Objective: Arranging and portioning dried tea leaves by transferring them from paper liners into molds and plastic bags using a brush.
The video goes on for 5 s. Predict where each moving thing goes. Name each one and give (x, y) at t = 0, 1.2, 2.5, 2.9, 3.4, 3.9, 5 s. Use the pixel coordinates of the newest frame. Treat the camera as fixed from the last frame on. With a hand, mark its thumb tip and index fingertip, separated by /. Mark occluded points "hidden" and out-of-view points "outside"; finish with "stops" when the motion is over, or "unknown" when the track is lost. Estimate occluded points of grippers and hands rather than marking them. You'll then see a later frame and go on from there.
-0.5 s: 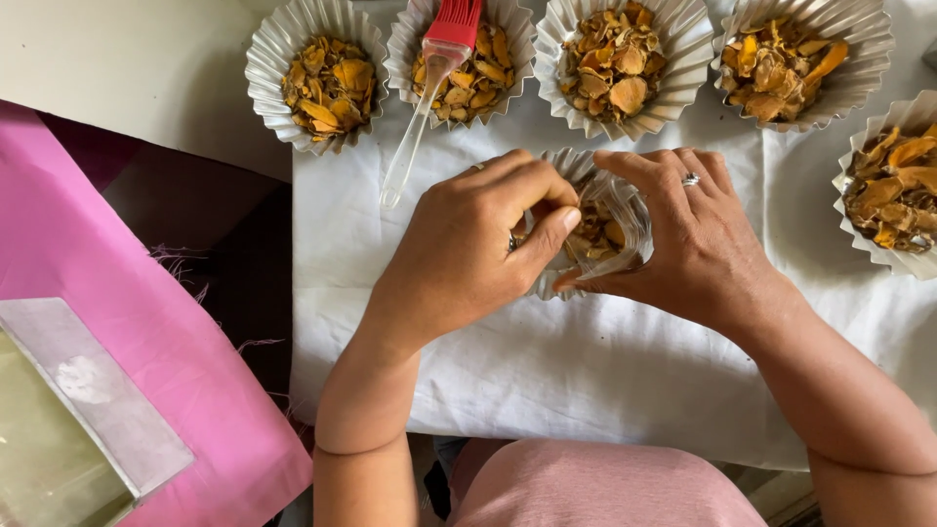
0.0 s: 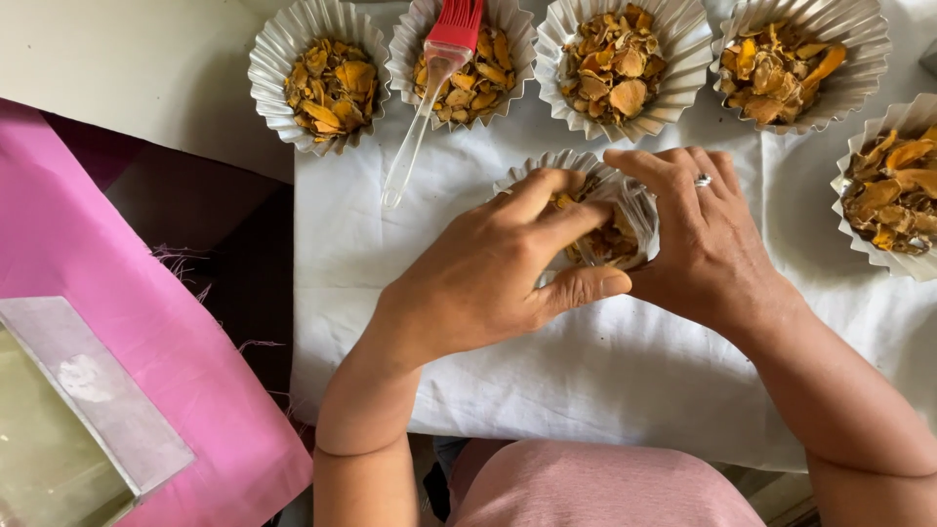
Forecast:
small clear plastic bag of dried leaves: (612, 227) (621, 226) (622, 146) (591, 154) (569, 204) (586, 229) (666, 220)
left hand: (619, 289)/(613, 213) (629, 295)/(619, 241) (556, 225)/(587, 165) (541, 230)/(553, 201) (558, 250)/(546, 222) (529, 254)/(571, 242) (668, 331)/(647, 207)
right hand: (582, 268)/(621, 156) (598, 261)/(635, 148) (712, 161)/(709, 168) (702, 168)/(707, 165) (703, 168)/(723, 206) (640, 254)/(633, 227) (608, 263)/(675, 142)

